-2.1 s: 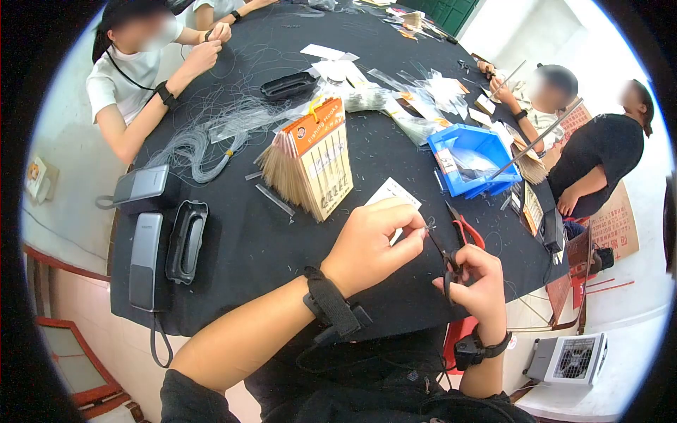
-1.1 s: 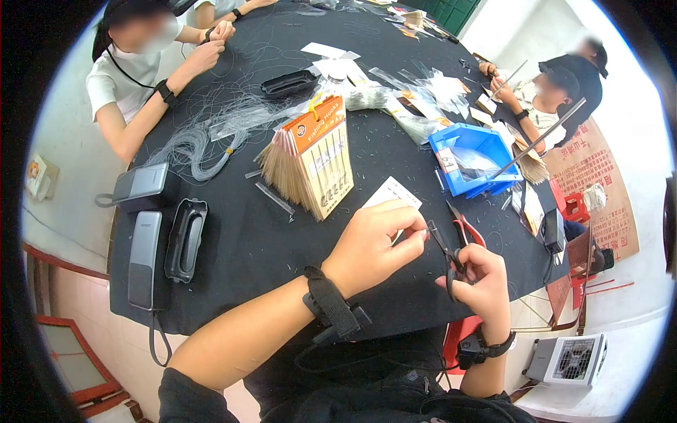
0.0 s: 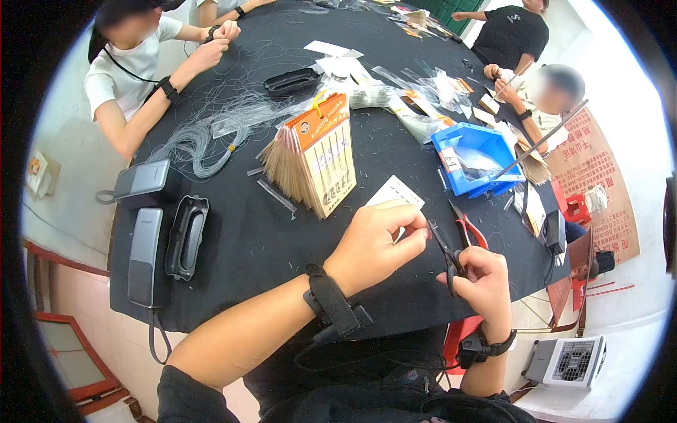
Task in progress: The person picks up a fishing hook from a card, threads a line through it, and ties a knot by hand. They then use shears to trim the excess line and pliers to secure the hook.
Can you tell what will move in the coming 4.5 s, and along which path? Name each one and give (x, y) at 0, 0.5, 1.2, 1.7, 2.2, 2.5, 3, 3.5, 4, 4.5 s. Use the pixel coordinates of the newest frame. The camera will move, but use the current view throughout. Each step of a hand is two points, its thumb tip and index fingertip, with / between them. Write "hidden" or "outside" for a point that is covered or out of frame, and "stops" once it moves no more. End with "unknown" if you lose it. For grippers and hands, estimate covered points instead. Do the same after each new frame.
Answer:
black scissors: (451, 257) (482, 240) (451, 255) (451, 257) (450, 258) (449, 258) (449, 259) (449, 259) (449, 258) (449, 252)
right hand: (446, 277)/(466, 276) (461, 262)/(470, 260) (444, 277)/(469, 271) (445, 277)/(470, 274) (450, 279)/(473, 274) (448, 280)/(471, 275) (448, 280)/(471, 276) (443, 279)/(468, 277) (443, 277)/(468, 277) (443, 274)/(463, 272)

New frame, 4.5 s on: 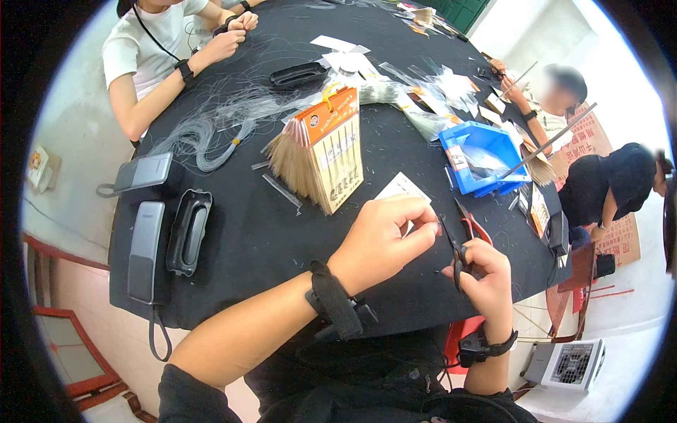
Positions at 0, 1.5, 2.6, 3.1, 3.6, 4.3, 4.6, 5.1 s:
black scissors: (456, 251) (457, 253) (457, 256) (457, 256) (456, 255) (472, 232) (451, 220) (449, 231)
small fishing hook with line: (439, 222) (441, 228) (441, 226) (442, 226) (441, 226) (435, 220) (429, 211) (436, 219)
left hand: (432, 228)/(431, 231) (434, 237)/(431, 236) (434, 237)/(433, 233) (434, 237)/(431, 234) (434, 236)/(430, 233) (428, 227)/(429, 233) (424, 214)/(430, 224) (427, 226)/(425, 228)
right hand: (449, 273)/(469, 272) (453, 268)/(474, 269) (449, 274)/(472, 275) (448, 275)/(472, 276) (448, 273)/(473, 275) (464, 251)/(476, 249) (463, 246)/(465, 242) (459, 217)/(454, 206)

